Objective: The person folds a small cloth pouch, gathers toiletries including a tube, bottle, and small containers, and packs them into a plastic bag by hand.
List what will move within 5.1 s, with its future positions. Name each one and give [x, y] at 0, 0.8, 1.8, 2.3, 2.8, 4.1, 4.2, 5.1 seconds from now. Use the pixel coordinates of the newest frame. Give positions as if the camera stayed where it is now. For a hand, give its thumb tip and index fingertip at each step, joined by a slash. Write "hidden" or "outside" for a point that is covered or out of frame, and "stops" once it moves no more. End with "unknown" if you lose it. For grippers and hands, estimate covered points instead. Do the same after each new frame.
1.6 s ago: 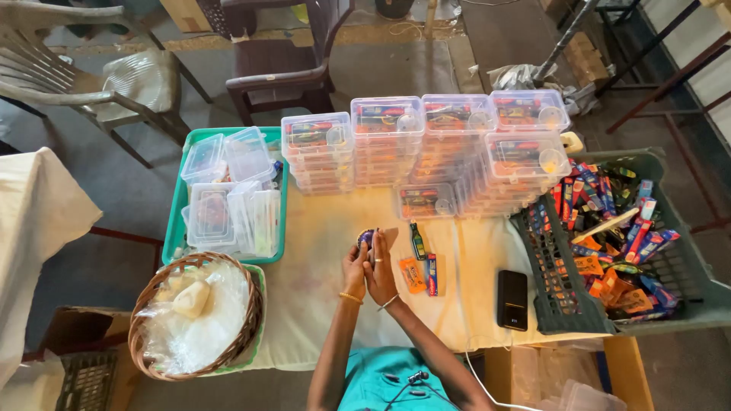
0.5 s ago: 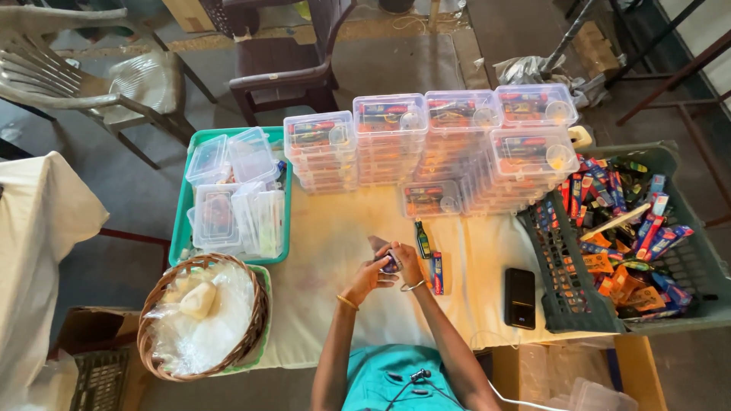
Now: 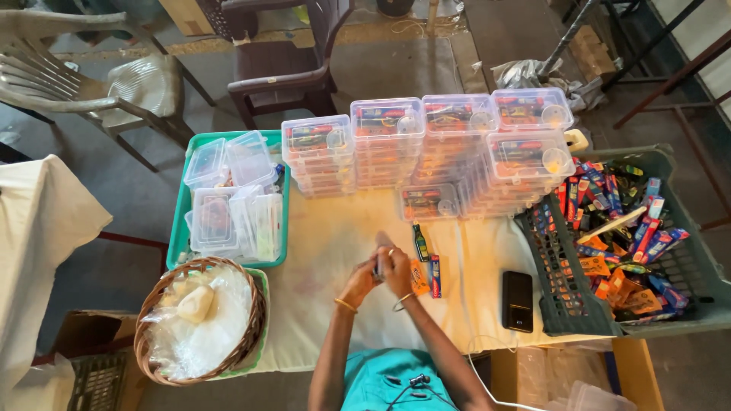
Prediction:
small round container: [378, 271] [382, 265] [365, 246] [372, 249] [380, 252] hidden hidden [392, 248]
small brown cloth: [384, 242] [386, 244] [390, 242] [388, 248] [396, 237] [381, 237] [383, 238] [394, 229]
left hand: [373, 260]/[382, 258] [381, 261]/[387, 260] [361, 248]/[364, 244] [376, 251]/[382, 273] [355, 248]/[385, 244] [361, 245]/[389, 242] [372, 241]/[386, 242] [383, 236]/[398, 240]
right hand: [381, 249]/[374, 255] [389, 248]/[379, 249] [382, 261]/[381, 250] [380, 254]/[388, 237] [389, 254]/[387, 237] [381, 241]/[386, 227] [383, 238]/[385, 228] [402, 232]/[404, 234]

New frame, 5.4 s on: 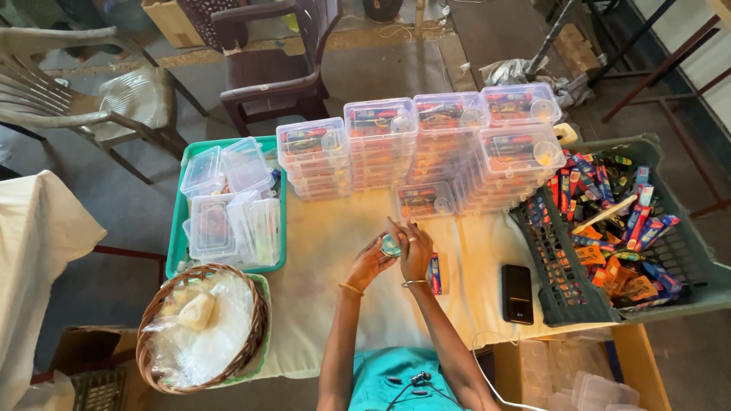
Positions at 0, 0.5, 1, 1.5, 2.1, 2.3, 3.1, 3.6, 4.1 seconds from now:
small round container: [391, 244] [365, 259] [374, 232] [386, 242] hidden hidden hidden hidden hidden
small brown cloth: [397, 228] [364, 243] [385, 248] [394, 238] [381, 240] [371, 237] [374, 236] [394, 261] [401, 257]
left hand: [378, 239]/[388, 234] [361, 244]/[366, 234] [368, 237]/[373, 227] [379, 241]/[385, 234] [373, 240]/[377, 231] [376, 241]/[387, 242] [380, 241]/[384, 232] [392, 239]/[393, 242] [400, 254]/[403, 244]
right hand: [401, 232]/[403, 224] [365, 250]/[366, 237] [382, 243]/[387, 239] [393, 234]/[398, 233] [379, 244]/[379, 237] [376, 244]/[373, 236] [368, 248]/[368, 228] [396, 246]/[405, 218] [417, 223]/[400, 239]

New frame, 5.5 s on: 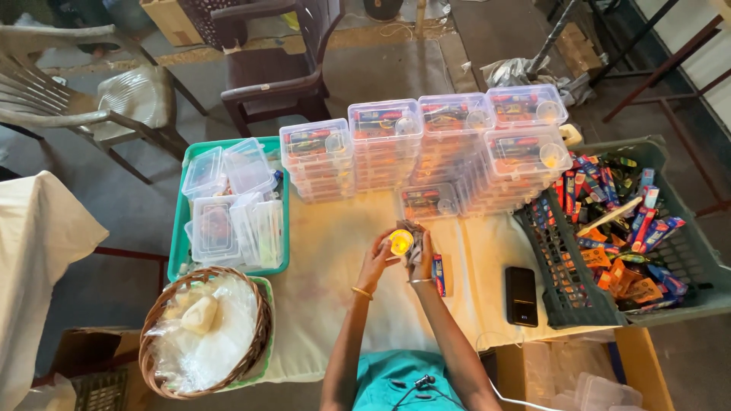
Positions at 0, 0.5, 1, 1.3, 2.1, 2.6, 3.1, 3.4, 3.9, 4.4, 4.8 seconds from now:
small round container: [400, 242] hidden hidden hidden hidden [326, 237] stops
small brown cloth: [413, 242] [398, 243] [381, 243] [397, 238] [382, 259] [371, 251] [363, 253] [397, 253] [419, 250] [424, 254] [407, 236]
left hand: [389, 240]/[394, 230] [380, 239]/[397, 235] [371, 234]/[384, 245] [384, 237]/[402, 248] [365, 242]/[388, 251] [346, 262]/[351, 255] [350, 247]/[343, 245] [392, 258]/[389, 254] [400, 250]/[384, 236] [406, 241]/[411, 232] [386, 228]/[384, 222]
right hand: [426, 231]/[414, 223] [393, 237]/[396, 220] [373, 250]/[387, 227] [398, 230]/[396, 228] [383, 240]/[384, 238] [385, 244]/[372, 242] [377, 258]/[379, 257] [388, 261]/[410, 268] [448, 241]/[450, 242] [443, 257]/[446, 236] [437, 244]/[444, 233]

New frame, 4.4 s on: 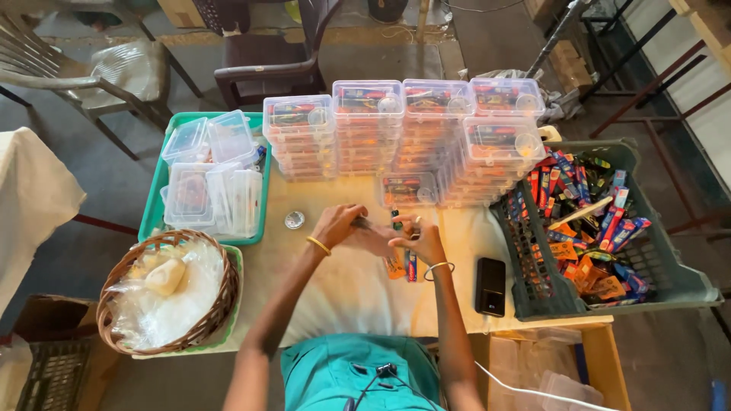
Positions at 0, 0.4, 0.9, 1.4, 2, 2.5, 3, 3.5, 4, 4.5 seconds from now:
small brown cloth: [375, 236] [361, 219] [345, 244] [349, 248] [352, 246] [352, 244] [349, 244] [349, 244] [343, 261] [352, 265]
left hand: [359, 223]/[364, 215] [339, 207]/[338, 202] [322, 275]/[321, 270] [320, 270]/[320, 261] [331, 249]/[313, 236] [323, 261]/[316, 264] [311, 253]/[310, 256] [310, 232]/[309, 235] [306, 273]/[302, 274] [328, 248]/[330, 233]
right hand: [391, 240]/[397, 220] [391, 230]/[398, 220] [381, 283]/[373, 275] [381, 274]/[376, 268] [372, 241]/[387, 231] [377, 267]/[388, 269] [381, 255]/[386, 254] [390, 236]/[395, 237] [375, 281]/[373, 272] [377, 255]/[381, 247]

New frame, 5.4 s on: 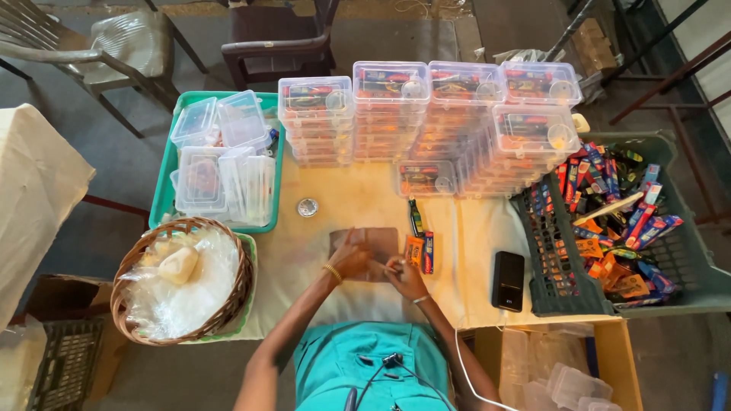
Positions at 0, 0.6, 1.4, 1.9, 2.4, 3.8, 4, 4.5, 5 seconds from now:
small brown cloth: [368, 252] [364, 259] [362, 252] [363, 252] [365, 241] [364, 253] [365, 242] [365, 239] [360, 237]
left hand: [366, 262]/[369, 257] [344, 259]/[344, 253] [335, 239]/[324, 232] [335, 269]/[321, 255] [329, 253]/[329, 242] [338, 275]/[341, 268] [343, 246]/[337, 244] [342, 232]/[334, 226] [357, 262]/[348, 236]
right hand: [386, 272]/[389, 266] [393, 254]/[393, 252] [388, 231]/[391, 227] [381, 277]/[388, 264] [392, 251]/[393, 248] [391, 279]/[382, 269] [390, 252]/[389, 245] [387, 234]/[392, 227] [357, 267]/[368, 236]

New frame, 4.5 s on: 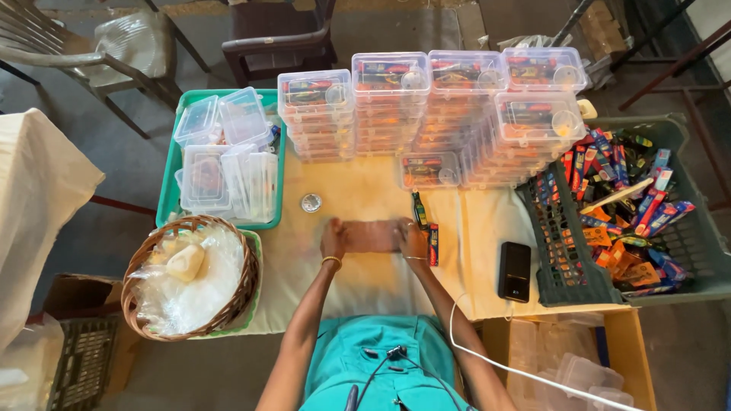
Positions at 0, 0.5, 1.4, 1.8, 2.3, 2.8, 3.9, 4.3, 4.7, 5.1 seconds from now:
small brown cloth: [371, 236] [367, 235] [367, 252] [362, 245] [379, 244] [386, 251] [401, 219] [423, 211] [416, 212] [384, 238]
left hand: [348, 229]/[340, 223] [364, 260]/[355, 233] [343, 233]/[340, 230] [346, 249]/[327, 238] [383, 260]/[380, 249] [373, 258]/[382, 242] [365, 256]/[357, 241] [367, 258]/[360, 243] [370, 260]/[363, 246] [373, 221]/[377, 210]
right hand: [393, 230]/[399, 224] [364, 264]/[374, 233] [386, 244]/[386, 242] [371, 247]/[371, 234] [387, 242]/[388, 243] [392, 244]/[400, 236] [404, 221]/[409, 217] [425, 211]/[432, 212] [413, 213]/[424, 209] [388, 227]/[384, 234]

